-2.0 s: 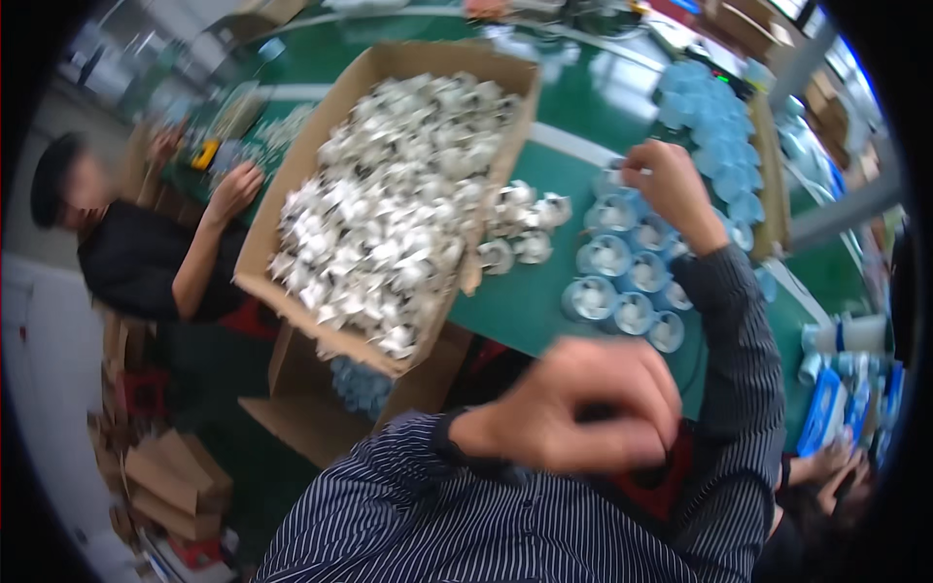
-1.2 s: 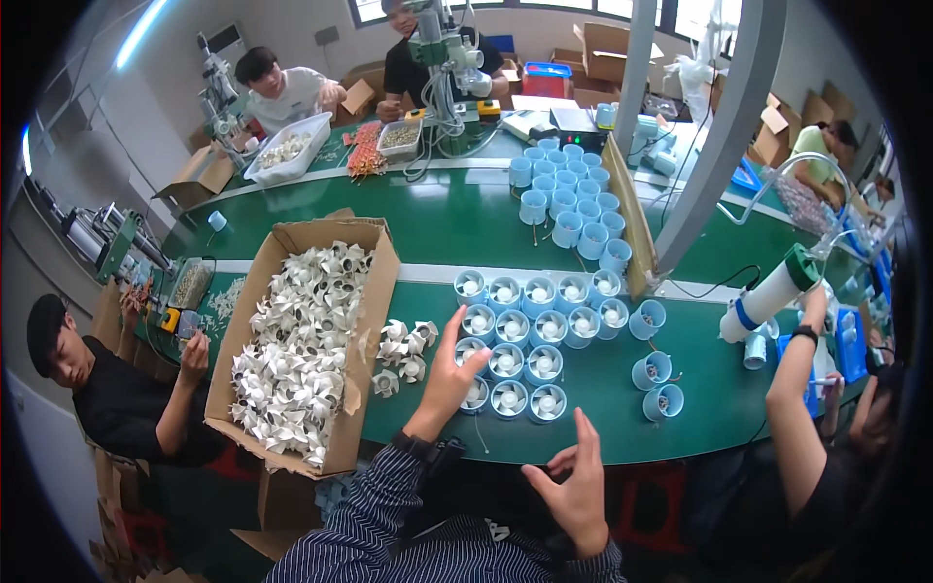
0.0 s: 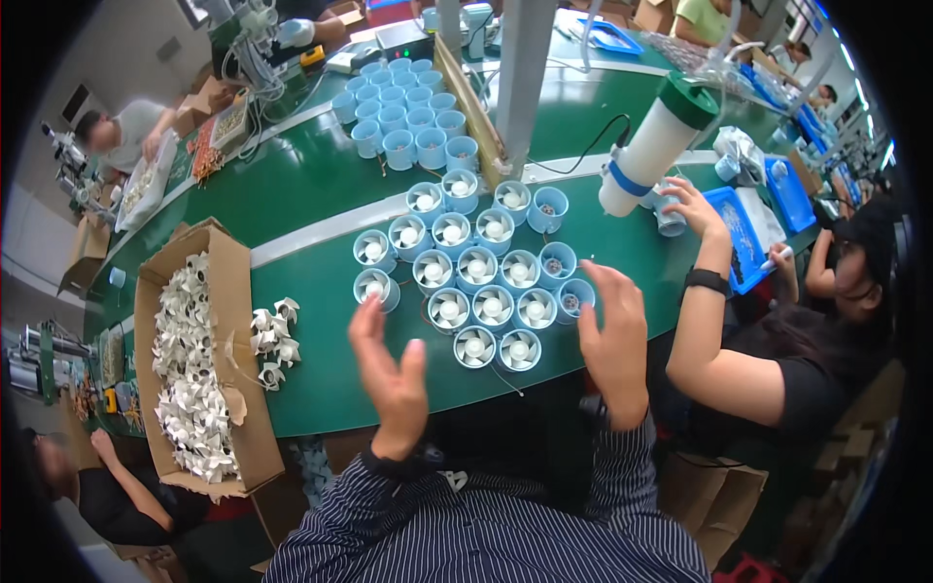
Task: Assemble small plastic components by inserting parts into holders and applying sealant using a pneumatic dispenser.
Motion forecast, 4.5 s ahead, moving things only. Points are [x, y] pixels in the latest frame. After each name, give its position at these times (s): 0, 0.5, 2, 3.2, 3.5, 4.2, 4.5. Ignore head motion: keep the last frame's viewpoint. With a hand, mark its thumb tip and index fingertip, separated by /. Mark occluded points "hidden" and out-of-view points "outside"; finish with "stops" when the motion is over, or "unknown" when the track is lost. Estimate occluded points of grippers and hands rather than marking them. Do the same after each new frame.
batch of blue holders with white impellers: [475, 284] [475, 284] [504, 281] [617, 226] stops
bunch of three blue holders: [558, 262] [552, 239] [555, 381] [518, 357] [339, 364] stops
left hand: [414, 339]/[372, 292] [355, 274]/[339, 248] [478, 387]/[428, 291] [402, 397]/[371, 357] [356, 388]/[314, 348] [370, 389]/[321, 345] [367, 388]/[320, 345]
right hand: [588, 310]/[587, 276] [569, 255]/[555, 245] [563, 385]/[574, 375] [556, 369]/[552, 343] [366, 371]/[358, 360] [481, 234]/[479, 202] [527, 229]/[526, 199]

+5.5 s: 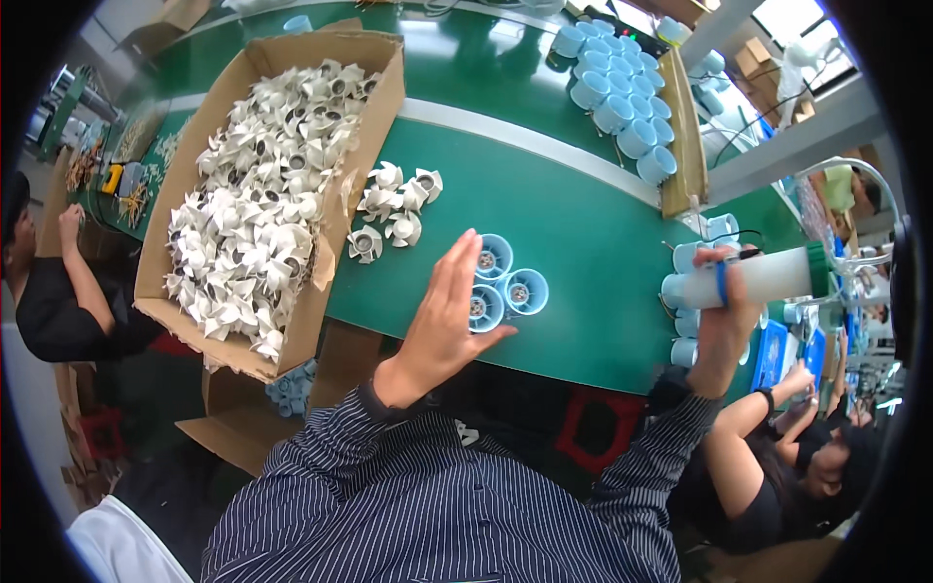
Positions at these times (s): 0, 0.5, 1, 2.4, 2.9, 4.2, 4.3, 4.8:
white sealant dispenser with green cap: [758, 277] [646, 273] [634, 273] [556, 272] [552, 269] [752, 270] [780, 287] [802, 291]
left hand: [514, 332]/[477, 236] [504, 343]/[464, 252] unknown
right hand: [729, 272]/[736, 245] [590, 279]/[615, 244] [581, 279]/[609, 247] [524, 300]/[558, 253] [542, 299]/[580, 249] [747, 263]/[737, 233] [766, 272]/[758, 245] [740, 338]/[762, 327]

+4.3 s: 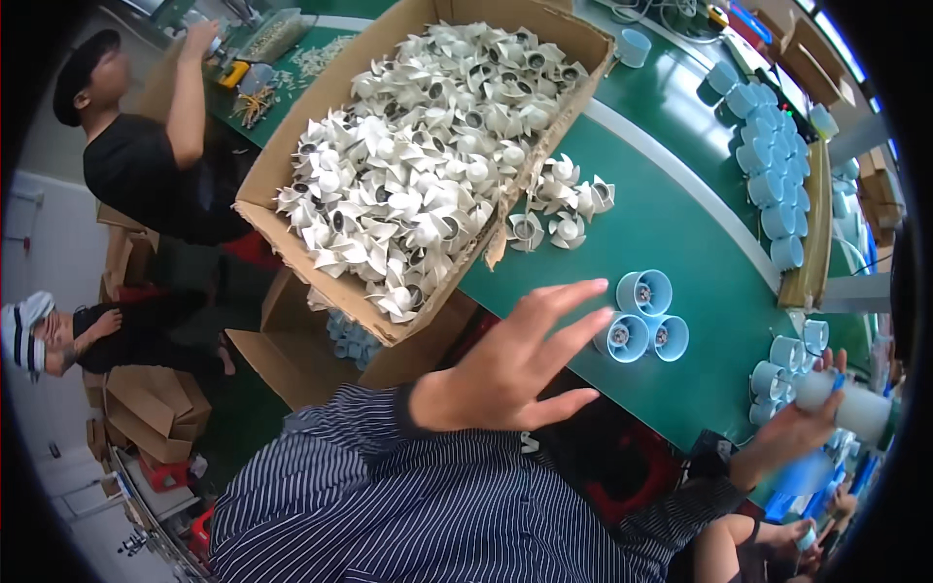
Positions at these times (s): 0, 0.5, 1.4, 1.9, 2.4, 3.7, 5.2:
white plastic impeller: hidden hidden [421, 227] [632, 468] [631, 416] [666, 337] [666, 337]
white plastic impeller: hidden hidden hidden [560, 440] [595, 429] [574, 413] [619, 334]
white plastic impeller: hidden hidden hidden [520, 428] hidden [548, 435] [568, 383]
left hand: [587, 392]/[605, 299] [421, 248]/[471, 194] [411, 249]/[432, 214] [575, 474]/[590, 426] [625, 382]/[621, 415] [581, 406]/[593, 402] [573, 390]/[596, 367]
right hand: [839, 389]/[840, 360] [795, 440]/[814, 436] [587, 417]/[588, 406] [585, 432]/[597, 420] [629, 423]/[640, 418] [677, 342]/[680, 345] [638, 336]/[644, 332]

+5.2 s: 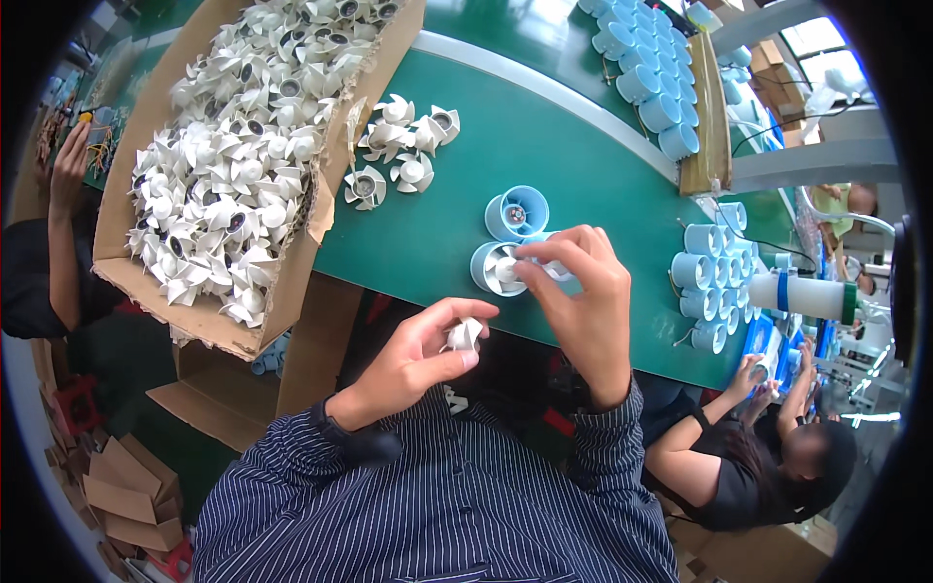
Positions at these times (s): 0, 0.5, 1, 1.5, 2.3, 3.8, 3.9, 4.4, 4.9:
batch of blue holders with white impellers: [713, 277] [713, 277] [713, 277] [713, 277] [713, 277] [746, 301] [745, 302] [742, 284] [742, 284]
bunch of three blue holders: [518, 248] [518, 248] [518, 248] [518, 248] [507, 240] [670, 314] [680, 318] [689, 322] [689, 322]
white plastic impeller: [465, 337] [467, 334] [497, 330] [521, 210] [511, 213] hidden hidden hidden hidden
left hand: [472, 344]/[492, 311] [446, 290]/[484, 304] [476, 304]/[502, 329] [487, 306]/[472, 244] [489, 303]/[513, 175] [657, 322]/[684, 268] [661, 325]/[687, 273] [600, 352]/[622, 312] [502, 297]/[519, 285]
right hand: [527, 266]/[533, 260] [513, 275]/[519, 264] [528, 315]/[536, 307] [545, 205]/[553, 204] [521, 231]/[539, 197] [672, 330]/[722, 351] [678, 329]/[725, 349] [687, 364]/[706, 365] [723, 203]/[728, 193]

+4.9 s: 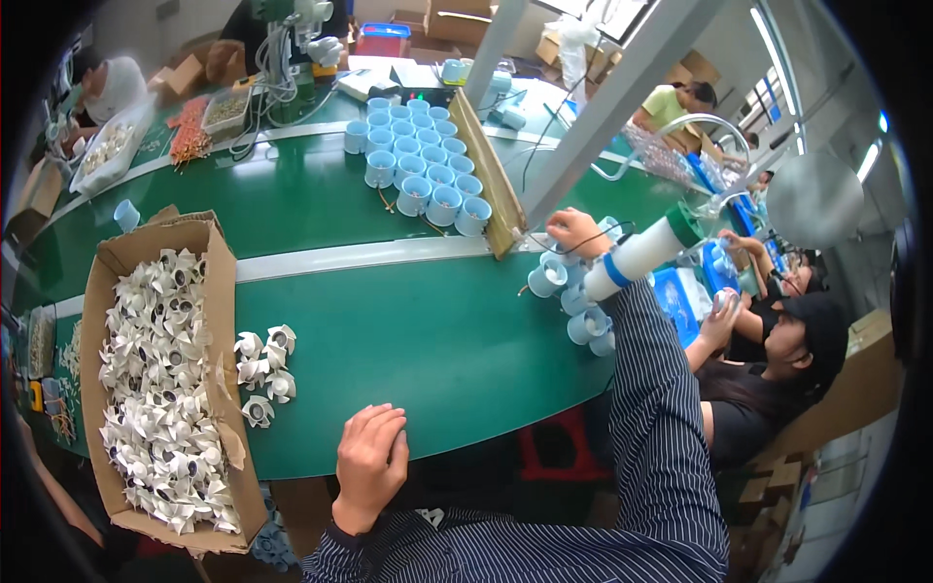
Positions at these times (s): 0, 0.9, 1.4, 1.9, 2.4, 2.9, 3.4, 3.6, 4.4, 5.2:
bunch of four blue holders: [456, 201] [456, 201] [462, 203] [408, 339] [369, 406] [368, 413] [365, 415] [365, 415] [365, 415] [374, 421]
bunch of four blue holders: hidden hidden hidden hidden hidden [438, 188] [458, 189] [465, 182] [456, 374] [436, 397]
left hand: [399, 433]/[403, 420] [409, 439]/[409, 428] [415, 432]/[413, 423] [412, 433]/[363, 388] [357, 411]/[320, 365] [361, 415]/[337, 371] [328, 418]/[324, 375] [330, 418]/[326, 376] [340, 415]/[334, 377] [413, 454]/[379, 400]
right hand: [555, 221]/[557, 208] [490, 270]/[480, 250] [479, 199]/[463, 200] [430, 346]/[414, 336] [392, 387]/[389, 355] [374, 387]/[372, 369] [459, 178]/[462, 159] [458, 170]/[459, 153] [467, 383]/[453, 364] [418, 405]/[408, 361]

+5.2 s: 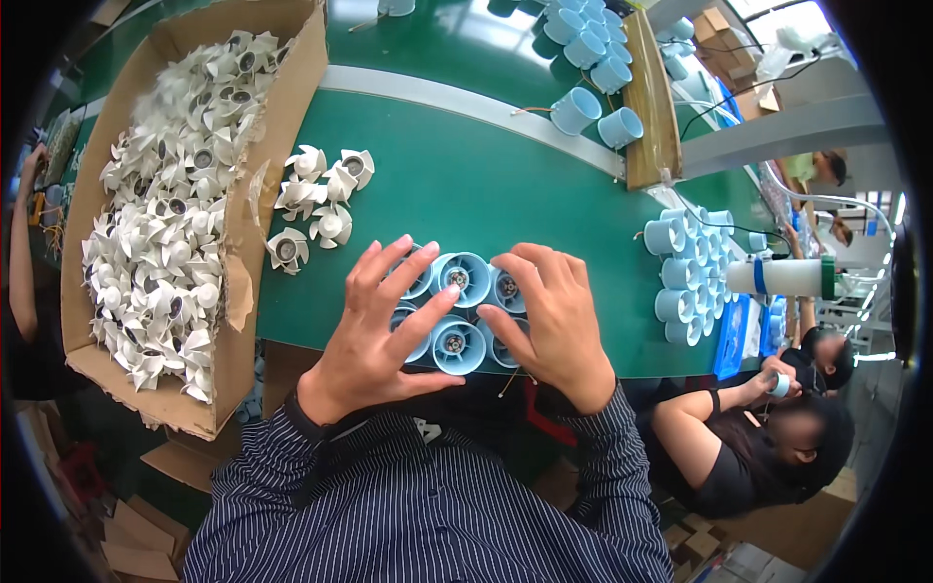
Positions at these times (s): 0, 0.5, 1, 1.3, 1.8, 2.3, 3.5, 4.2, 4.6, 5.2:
bunch of four blue holders: [598, 120] [598, 120] [598, 120] [592, 96] [596, 104] [609, 306] [606, 323] stops
bunch of blue holders: hidden hidden hidden hidden hidden hidden [604, 39] [590, 70] [594, 72] [483, 166]
left hand: [458, 365]/[455, 289] [453, 366]/[438, 268] [446, 359]/[421, 261] [444, 347]/[421, 263] [442, 344]/[426, 267] [432, 335]/[414, 260] [425, 338]/[406, 263] [430, 335]/[408, 266] [430, 333]/[412, 271] [422, 312]/[405, 238]
right hand: [488, 309]/[500, 254] [509, 310]/[530, 244] [617, 132]/[625, 107] [599, 87]/[601, 67] [604, 96]/[604, 86] [612, 317]/[610, 297] [660, 172]/[654, 127] [584, 65]/[602, 45] [598, 76]/[602, 51] [500, 165]/[499, 150]

